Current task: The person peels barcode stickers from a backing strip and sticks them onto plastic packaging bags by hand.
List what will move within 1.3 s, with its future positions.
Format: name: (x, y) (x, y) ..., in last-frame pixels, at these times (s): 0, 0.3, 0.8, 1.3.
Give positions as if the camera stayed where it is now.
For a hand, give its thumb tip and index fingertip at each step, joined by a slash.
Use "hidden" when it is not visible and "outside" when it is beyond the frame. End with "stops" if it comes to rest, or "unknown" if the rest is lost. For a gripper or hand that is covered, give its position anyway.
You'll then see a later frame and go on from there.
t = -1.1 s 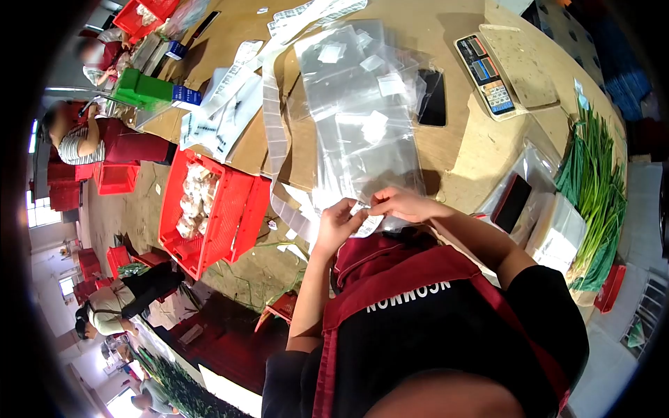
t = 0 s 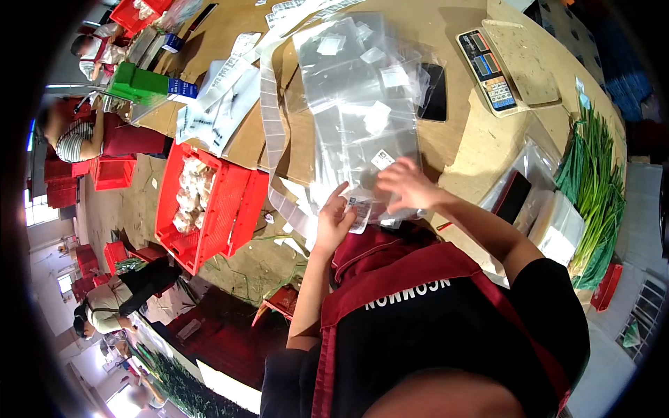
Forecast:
clear plastic packaging bag: (366, 160) (365, 161) (363, 162) (378, 82)
left hand: (352, 208)/(350, 209) (354, 209)/(352, 211) (352, 212)/(350, 216) (349, 218)/(346, 227)
right hand: (390, 203)/(378, 186) (388, 203)/(385, 195) (386, 202)/(386, 198) (424, 57)/(422, 57)

